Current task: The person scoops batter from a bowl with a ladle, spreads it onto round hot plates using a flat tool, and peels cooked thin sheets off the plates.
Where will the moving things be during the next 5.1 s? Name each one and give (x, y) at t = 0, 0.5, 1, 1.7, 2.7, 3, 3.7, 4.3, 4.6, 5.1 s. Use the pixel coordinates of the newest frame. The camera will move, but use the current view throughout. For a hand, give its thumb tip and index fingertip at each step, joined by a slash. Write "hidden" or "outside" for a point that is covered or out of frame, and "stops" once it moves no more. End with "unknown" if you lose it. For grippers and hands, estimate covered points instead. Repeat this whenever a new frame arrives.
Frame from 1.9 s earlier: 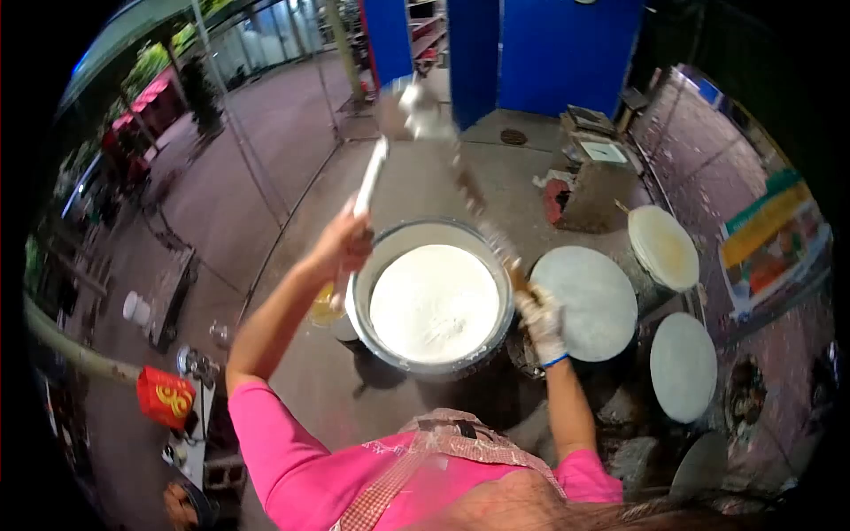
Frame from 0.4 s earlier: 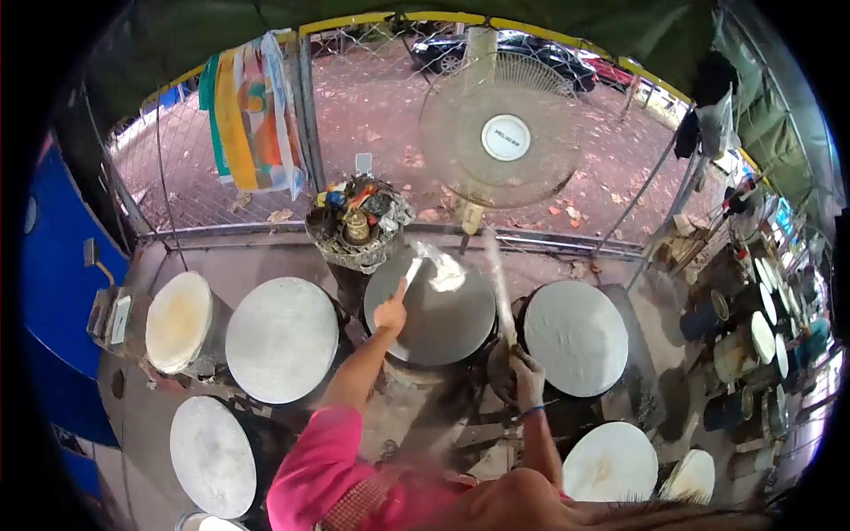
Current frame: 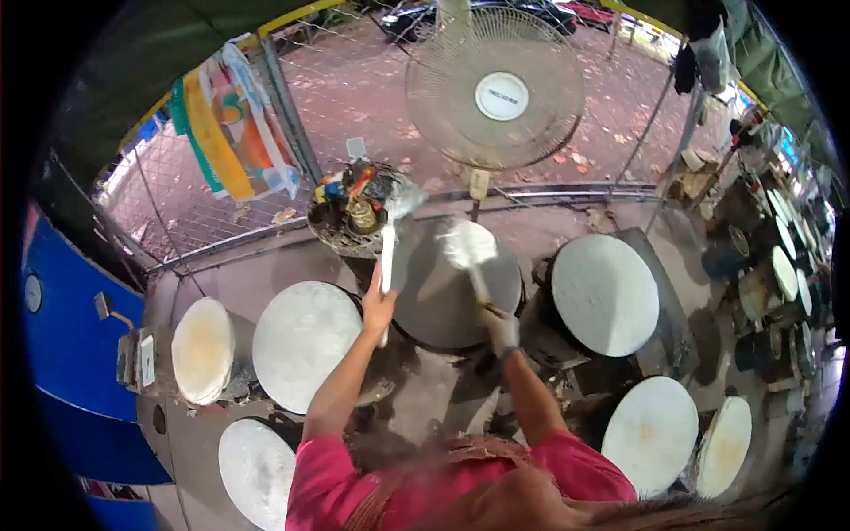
metal ladle with white handle: (389, 250) (372, 352) (377, 354) (385, 409) (388, 427) (387, 436) (357, 463) (366, 453) (370, 445) (406, 426)
long flat spreader with wooden handle: (475, 276) (469, 279) (459, 267) (463, 244) (449, 307) (427, 288) (467, 355) (465, 337) (499, 301) (467, 326)
left hand: (391, 292)/(379, 262) (375, 394)/(362, 370) (387, 392)/(370, 371) (399, 437)/(384, 426) (404, 456)/(392, 447) (403, 462)/(394, 450) (364, 503)/(359, 492) (369, 492)/(373, 489) (382, 490)/(382, 471) (403, 462)/(402, 472)
right hand: (489, 311)/(487, 309) (493, 318)/(491, 315) (498, 303)/(495, 303) (503, 266)/(504, 271) (518, 295)/(512, 296) (484, 275)/(483, 275) (492, 403)/(500, 398) (475, 370)/(479, 367) (511, 342)/(514, 342) (514, 367)/(517, 363)

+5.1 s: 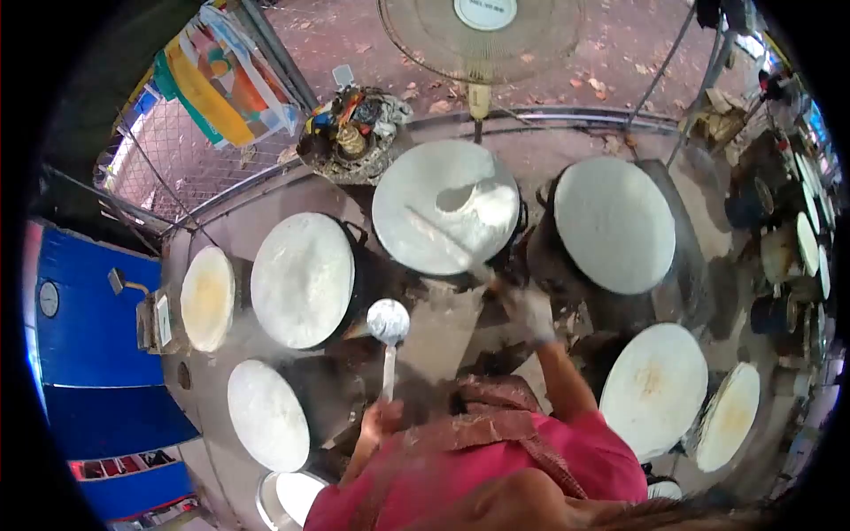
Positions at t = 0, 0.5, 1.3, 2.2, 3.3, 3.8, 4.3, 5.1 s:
metal ladle with white handle: (389, 358) (388, 365) (354, 346) (382, 314) (490, 436) (458, 428) (507, 450) (537, 461)
long flat spreader with wooden handle: (456, 250) (484, 206) (461, 207) (450, 294) (596, 443) (590, 453) (809, 366) hidden
thin round sheet with browned spot: (655, 389) (655, 389) (655, 389) (655, 389) (649, 384) (645, 384) (743, 334) (730, 409)
left hand: (385, 398)/(385, 408) (385, 408)/(387, 411) (362, 373)/(356, 388) (382, 333)/(379, 354) (473, 441)/(490, 445) (444, 442)/(456, 441) (492, 466)/(489, 473) (522, 474)/(536, 471)
right hand: (507, 297)/(512, 293) (498, 240)/(496, 233) (505, 250)/(510, 248) (485, 350)/(497, 335) (626, 479)/(636, 463) (639, 466)/(643, 457) (774, 404)/(773, 404) (722, 465)/(716, 461)

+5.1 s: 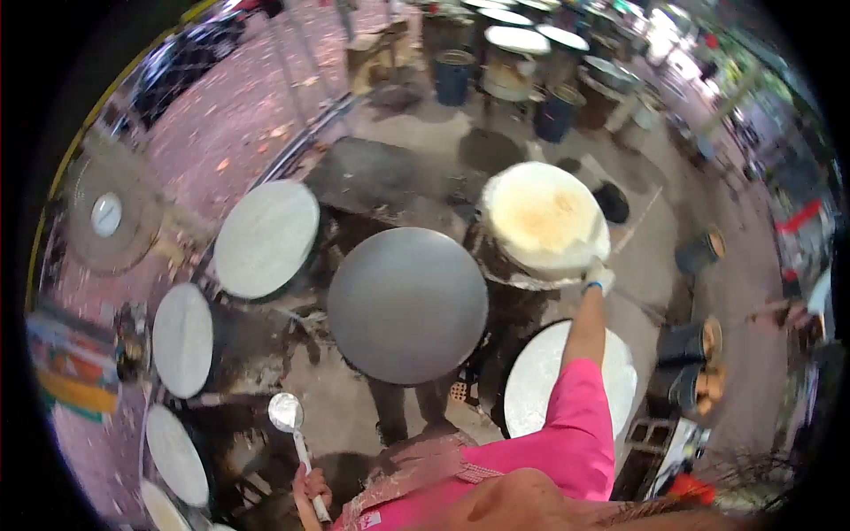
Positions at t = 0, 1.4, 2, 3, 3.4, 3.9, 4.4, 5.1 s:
metal ladle with white handle: (300, 449) outside outside (370, 330) (379, 277) (308, 341) (296, 365) (300, 398)
long flat spreader with wooden handle: hidden outside outside (436, 367) (443, 320) (461, 292) (383, 303) (399, 311)
left hand: (299, 466)/(310, 456) outside outside (376, 352)/(366, 326) (367, 312)/(368, 280) (301, 382)/(296, 355) (294, 400)/(286, 372) (306, 440)/(293, 413)
right hand: (595, 253)/(588, 258) outside outside (479, 436)/(482, 416) (447, 376)/(453, 366) (460, 338)/(454, 334) (403, 359)/(406, 351) (447, 354)/(451, 363)

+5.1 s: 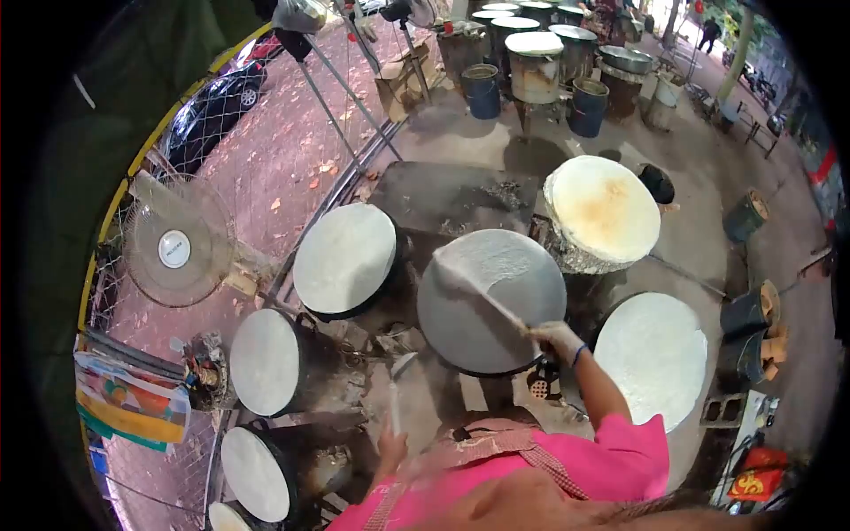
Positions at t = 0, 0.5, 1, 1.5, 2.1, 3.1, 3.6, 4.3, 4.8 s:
metal ladle with white handle: (396, 398) (392, 418) (388, 432) (387, 439) (378, 451) (334, 471) (346, 457) (383, 444) (375, 450)
long flat spreader with wooden handle: (489, 300) (491, 317) (496, 302) (473, 265) (468, 325) (454, 367) (504, 356) (535, 355) (503, 332)
left hand: (403, 437)/(389, 413) (407, 450)/(388, 428) (409, 461)/(386, 442) (409, 471)/(386, 452) (398, 480)/(376, 462) (345, 493)/(342, 483) (355, 484)/(356, 478) (388, 466)/(384, 478) (377, 469)/(373, 480)
right hand: (536, 334)/(541, 342) (547, 327)/(552, 333) (556, 308)/(556, 312) (531, 284)/(532, 288) (534, 312)/(541, 312) (473, 410)/(483, 401) (521, 409)/(528, 402) (549, 388)/(551, 386) (520, 360)/(523, 356)

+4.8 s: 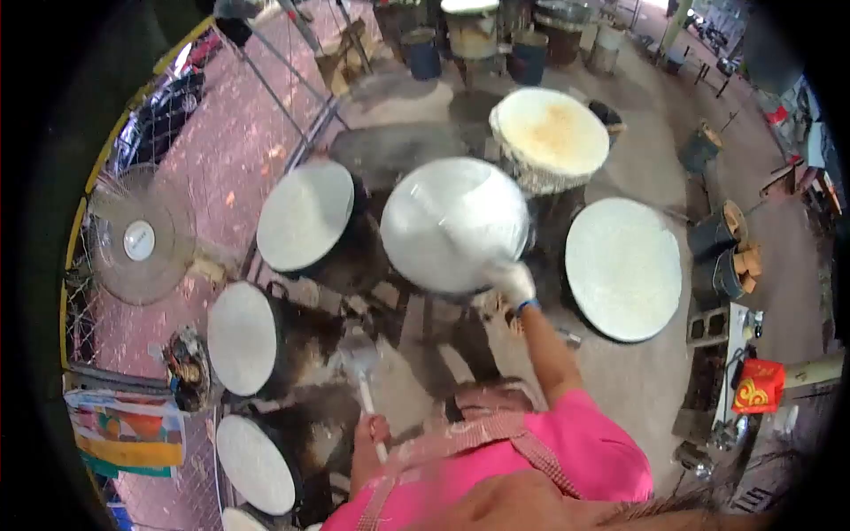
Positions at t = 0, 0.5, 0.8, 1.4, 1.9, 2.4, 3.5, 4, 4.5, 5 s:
metal ladle with white handle: (365, 392) (345, 395) (355, 357) (412, 286) (382, 341) (348, 411) (412, 477) (514, 426) (593, 407) (582, 430)
long flat spreader with wooden handle: (471, 250) (519, 192) (494, 229) (470, 275) (518, 277) (327, 287) (442, 380) (698, 321) (698, 335) (650, 366)
left hand: (372, 414)/(370, 426) (352, 412)/(350, 426) (361, 370)/(356, 382) (415, 302)/(414, 309) (377, 379)/(381, 397) (359, 420)/(365, 432) (414, 490)/(422, 503) (507, 442)/(518, 439) (587, 421)/(600, 412) (580, 445)/(591, 431)
right hand: (494, 274)/(496, 271) (536, 239)/(538, 243) (532, 263)/(535, 263) (506, 330)/(509, 323) (530, 320)/(540, 304) (389, 308)/(389, 295) (501, 400)/(502, 392) (697, 375)/(700, 370) (718, 377)/(723, 366) (700, 349)/(698, 340)

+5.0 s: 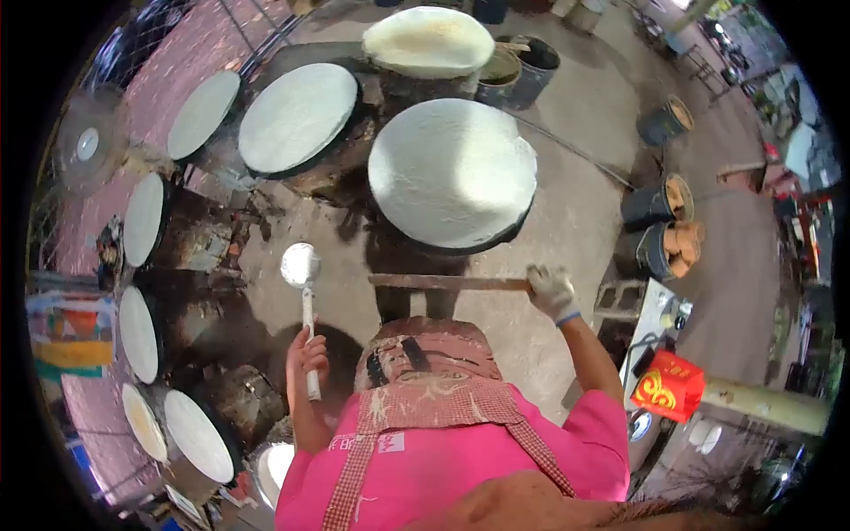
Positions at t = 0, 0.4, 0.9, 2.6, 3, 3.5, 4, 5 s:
metal ladle with white handle: (307, 312) (278, 356) (242, 318) (285, 408) (326, 511) (347, 504) outside (265, 518)
long flat spreader with wooden handle: (449, 283) (420, 263) (331, 21) (297, 75) (264, 463) (333, 484) outside (294, 463)
thin round white sheet: (452, 174) (444, 164) (412, 66) (418, 45) stops
left hand: (304, 329)/(316, 317) (281, 370)/(284, 360) (245, 332)/(246, 328) (296, 415)/(299, 412) (342, 510)/(335, 506) (346, 504)/(347, 504) outside (272, 523)/outside
right hand: (533, 285)/(530, 272) (497, 206)/(493, 198) (424, 5)/(430, 2) (342, 105)/(347, 104) (258, 439)/(248, 428) (335, 469)/(329, 456) outside (343, 451)/(344, 434)

